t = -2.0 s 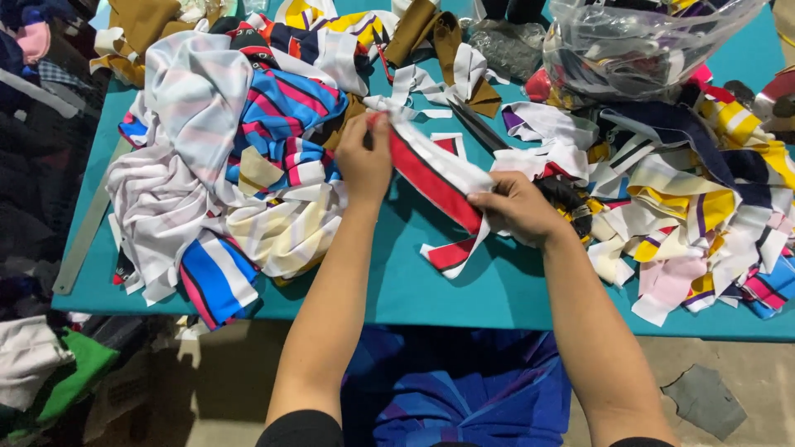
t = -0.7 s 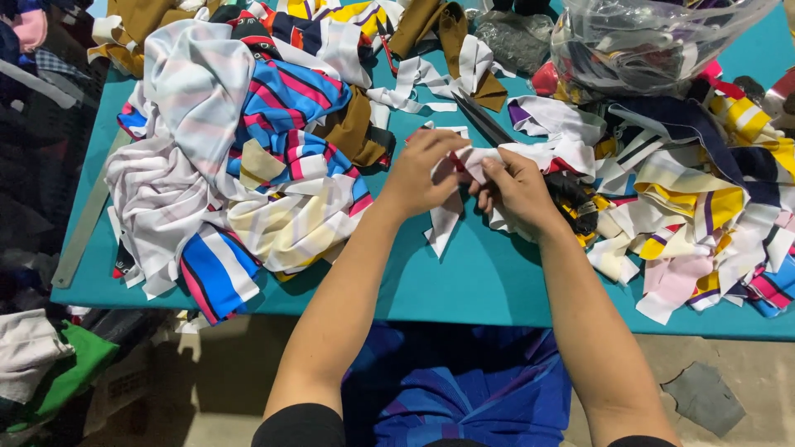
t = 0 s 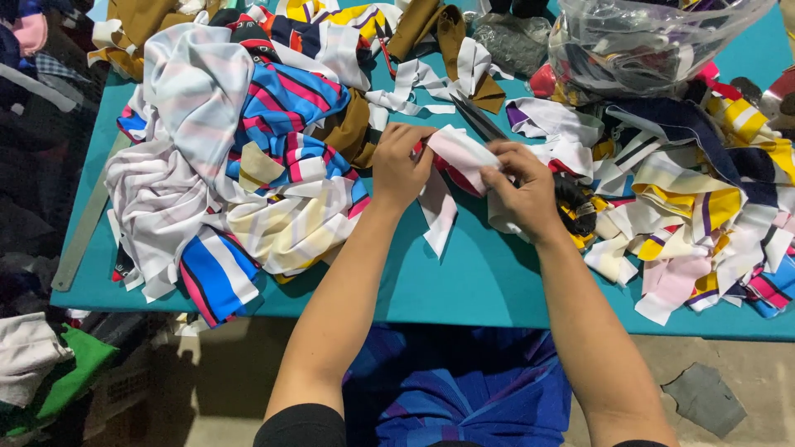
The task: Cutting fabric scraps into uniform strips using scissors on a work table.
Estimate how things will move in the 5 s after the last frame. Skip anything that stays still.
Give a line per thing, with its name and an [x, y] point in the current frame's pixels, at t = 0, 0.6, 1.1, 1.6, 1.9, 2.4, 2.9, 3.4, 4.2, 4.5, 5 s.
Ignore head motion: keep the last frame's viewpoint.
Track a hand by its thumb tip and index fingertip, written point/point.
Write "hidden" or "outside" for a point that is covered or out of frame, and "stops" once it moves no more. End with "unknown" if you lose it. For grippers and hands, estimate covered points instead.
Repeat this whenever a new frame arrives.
red, black and white fabric strip: [455, 159] [444, 161] [456, 158] [473, 151] [476, 154] [466, 150] [461, 150] [481, 186] [454, 165] [444, 166] [391, 202]
left hand: [425, 137]/[437, 132] [402, 122]/[410, 117] [403, 126]/[411, 117] [472, 182]/[473, 176] [483, 191]/[469, 189] [481, 208]/[486, 195] [472, 177]/[469, 179] [472, 172]/[472, 171] [383, 197]/[382, 191] [292, 212]/[289, 176] [127, 152]/[135, 157]
right hand: [481, 167]/[482, 171] [474, 190]/[468, 188] [521, 167]/[512, 160] [499, 172]/[493, 175] [549, 128]/[534, 129] [540, 121]/[527, 112] [492, 149]/[477, 147] [545, 184]/[541, 200] [552, 147]/[545, 161] [607, 170]/[603, 175] [630, 189]/[628, 198]

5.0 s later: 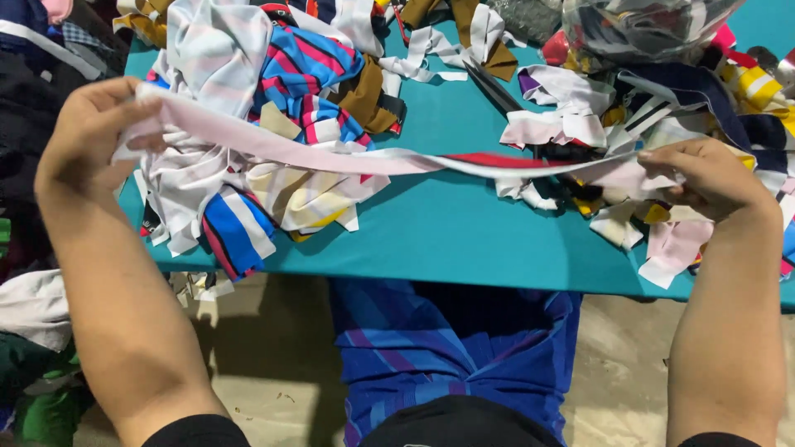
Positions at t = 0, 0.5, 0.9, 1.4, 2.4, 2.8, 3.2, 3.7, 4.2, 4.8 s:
red, black and white fabric strip: [404, 161] [412, 141] [422, 149] [479, 152] stops
left hand: [159, 103]/[165, 110] [163, 91]/[160, 95] [195, 92]/[176, 72] [470, 154]/[473, 120] [489, 167]/[493, 143] [481, 156]/[480, 140] [483, 154]/[475, 144] [487, 155]/[476, 145] [486, 154]/[477, 134] [477, 157]/[483, 135]
right hand: [640, 155]/[638, 164] [674, 148]/[678, 161] [680, 166]/[701, 164] [579, 159]/[564, 149] [512, 139]/[503, 148] [515, 145]/[512, 144] [501, 153]/[507, 149] [493, 156]/[493, 157] [494, 155]/[491, 158] [500, 154]/[493, 161]

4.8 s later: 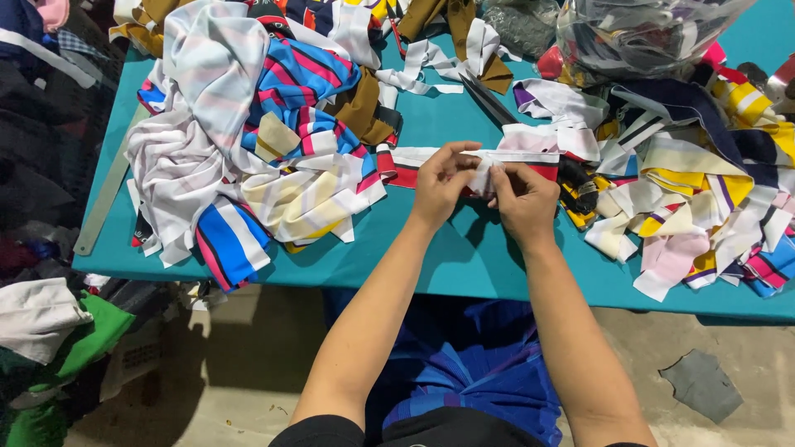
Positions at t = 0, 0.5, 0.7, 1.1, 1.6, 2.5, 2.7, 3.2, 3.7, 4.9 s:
red, black and white fabric strip: [477, 169] [477, 163] [478, 165] [511, 190] [555, 208] [502, 192] [495, 192] [509, 193] [488, 186] [489, 188]
left hand: [474, 169]/[480, 148] [486, 174]/[485, 152] [476, 171]/[485, 148] [505, 183]/[506, 190] [475, 244]/[453, 250] [376, 177]/[369, 174] [371, 177]/[357, 182] [411, 194]/[404, 190] [352, 160]/[343, 180] [353, 174]/[368, 160]
right hand: [497, 166]/[490, 172] [491, 159]/[490, 171] [496, 163]/[494, 170] [600, 150]/[596, 159] [713, 139]/[702, 147] [633, 184]/[629, 188] [609, 185]/[613, 186] [624, 180]/[621, 182] [621, 187]/[619, 189] [635, 184]/[634, 185]

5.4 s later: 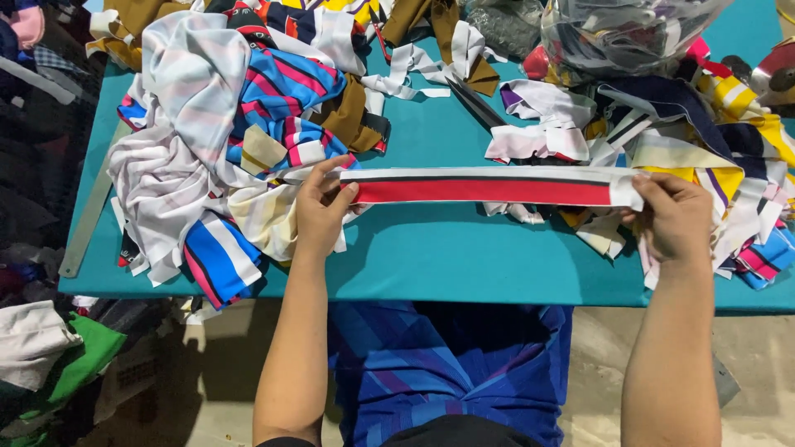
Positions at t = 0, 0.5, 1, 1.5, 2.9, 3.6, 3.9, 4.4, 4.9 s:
red, black and white fabric strip: [484, 187] [515, 204] [551, 197] [486, 206] [464, 209] [463, 212] [452, 213] [441, 207] [458, 201]
left hand: [355, 185]/[348, 159] [384, 209]/[376, 179] [435, 224]/[440, 214] [392, 204]/[401, 193] [400, 212]/[414, 205] [403, 220]/[404, 211] [399, 227]/[395, 200] [394, 228]/[397, 200] [411, 240]/[418, 223]
right hand: [636, 178]/[632, 180] [665, 178]/[668, 179] [687, 164]/[685, 169] [549, 167]/[550, 164] [527, 188]/[529, 174] [516, 202]/[520, 198] [507, 195]/[509, 186] [489, 186]/[494, 179] [509, 170]/[509, 166]

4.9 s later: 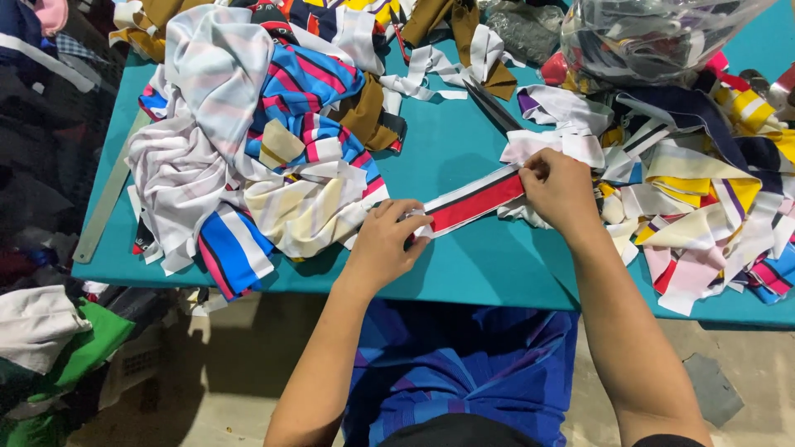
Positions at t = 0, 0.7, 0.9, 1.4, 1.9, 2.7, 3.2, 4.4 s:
red, black and white fabric strip: [472, 202] [470, 200] [470, 201] [471, 202] [437, 218] [426, 223] [439, 217] [437, 214]
left hand: [424, 239]/[432, 222] [431, 233]/[432, 234] [427, 232]/[429, 230] [427, 232]/[431, 231] [421, 229]/[424, 228] [392, 214]/[406, 207] [424, 228]/[424, 215] [419, 227]/[423, 222]
right hand: [525, 173]/[525, 169] [525, 168]/[523, 163] [525, 167]/[523, 163] [528, 167]/[525, 161] [445, 202]/[446, 196] [437, 205]/[435, 203] [460, 201]/[459, 188] [455, 194]/[458, 184]

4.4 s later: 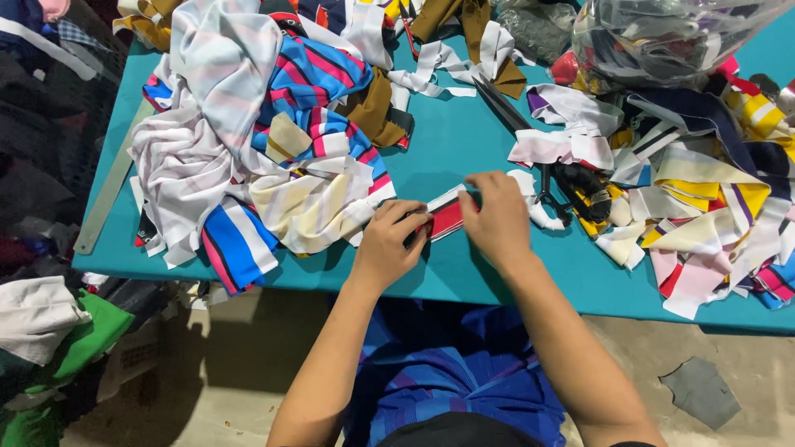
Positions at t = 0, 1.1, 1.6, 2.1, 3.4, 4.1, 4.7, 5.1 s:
red, black and white fabric strip: [445, 214] [439, 217] [432, 217] [437, 226] [484, 199] [487, 201] [487, 189] [471, 189]
left hand: [427, 226]/[431, 221] [421, 226]/[435, 222] [418, 227]/[424, 219] [425, 226]/[425, 223] [472, 202]/[480, 190] [462, 187]/[472, 174] [473, 200]/[480, 184] [471, 197]/[465, 190]
right hand: [463, 193]/[466, 183] [440, 216]/[441, 209] [426, 230]/[425, 227] [445, 220]/[451, 213] [483, 204]/[480, 194] [480, 216]/[490, 204] [475, 192]/[479, 185] [475, 191]/[476, 180]

